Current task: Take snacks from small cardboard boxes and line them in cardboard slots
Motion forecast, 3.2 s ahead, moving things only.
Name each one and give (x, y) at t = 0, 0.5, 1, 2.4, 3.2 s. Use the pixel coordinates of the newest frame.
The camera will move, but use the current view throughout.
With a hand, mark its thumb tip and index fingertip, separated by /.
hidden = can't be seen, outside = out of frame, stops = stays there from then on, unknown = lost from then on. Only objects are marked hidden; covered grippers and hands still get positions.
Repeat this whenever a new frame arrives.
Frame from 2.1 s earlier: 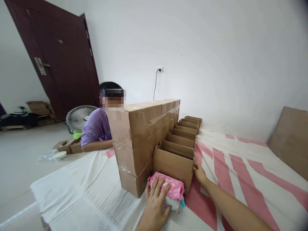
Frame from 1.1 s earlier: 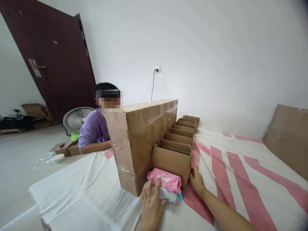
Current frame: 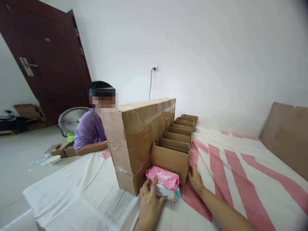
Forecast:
right hand: (189, 170)/(186, 167) (189, 170)/(186, 168) (189, 170)/(186, 168) (189, 181)/(185, 173) (189, 182)/(186, 180)

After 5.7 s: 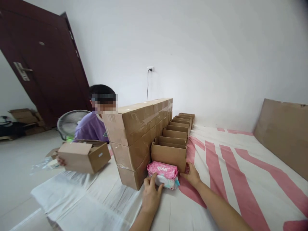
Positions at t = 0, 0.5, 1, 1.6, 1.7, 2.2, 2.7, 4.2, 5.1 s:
small cardboard box with top flaps: (84, 157) (84, 157) (84, 157) (88, 175) (89, 174) (90, 174) (90, 175) outside outside
left hand: (159, 183)/(156, 173) (161, 185)/(159, 172) (162, 213)/(163, 192) (104, 174)/(101, 162) (102, 173)/(102, 161) (95, 176)/(102, 163) (93, 179)/(102, 166) outside (167, 230)/(169, 211)
right hand: (182, 174)/(184, 165) (185, 181)/(183, 174) (188, 193)/(187, 181) (189, 193)/(188, 182) (189, 193)/(188, 182) (189, 193)/(188, 182) (189, 193)/(188, 183) outside outside

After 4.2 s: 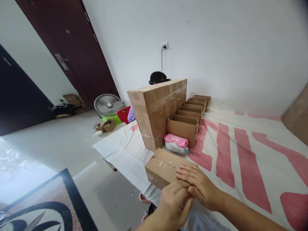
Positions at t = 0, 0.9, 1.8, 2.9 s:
small cardboard box with top flaps: (168, 170) (200, 187) (199, 189) (197, 188)
green utility knife: hidden outside (215, 172) (241, 180)
left hand: (190, 196)/(196, 195) (178, 173)/(180, 165) stops
right hand: (187, 193)/(175, 178) (246, 211)/(232, 198) (223, 175)/(213, 163) (228, 186)/(215, 179)

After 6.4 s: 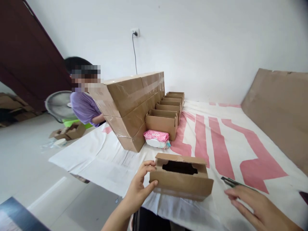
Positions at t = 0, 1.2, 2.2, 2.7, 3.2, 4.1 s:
small cardboard box with top flaps: (181, 176) (182, 181) (176, 175) (181, 175) (179, 176) (164, 162)
green drink carton: hidden (179, 187) hidden hidden hidden (173, 111)
left hand: (157, 179)/(156, 174) (147, 203)/(160, 186) (151, 198)/(157, 188) (158, 202)/(165, 189) (154, 199)/(162, 186) (172, 115)/(170, 109)
right hand: (233, 206)/(226, 198) (203, 185)/(193, 166) unknown

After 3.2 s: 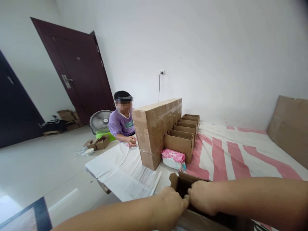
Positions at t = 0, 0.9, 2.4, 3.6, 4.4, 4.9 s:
small cardboard box with top flaps: (197, 202) (182, 182) (182, 183) (170, 166) (170, 166) (167, 165)
green drink carton: hidden (192, 133) outside (179, 205) (163, 191) (161, 192)
left hand: (173, 220)/(181, 209) (190, 136)/(188, 130) (166, 197)/(160, 177) (169, 213)/(174, 191) (158, 194)/(157, 180) (159, 195)/(155, 182)
right hand: (193, 208)/(186, 199) (195, 138)/(196, 129) outside (184, 220)/(185, 199) (190, 189)/(190, 184) (187, 164)/(186, 166)

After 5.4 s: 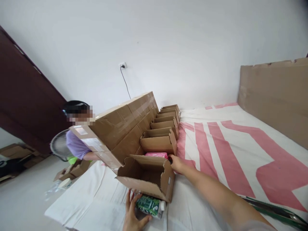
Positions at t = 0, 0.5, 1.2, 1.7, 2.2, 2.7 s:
right hand: (166, 166)/(166, 159) (173, 164)/(172, 163) (171, 180)/(171, 179) (172, 180)/(172, 178) (170, 181)/(172, 180) (171, 178)/(173, 179)

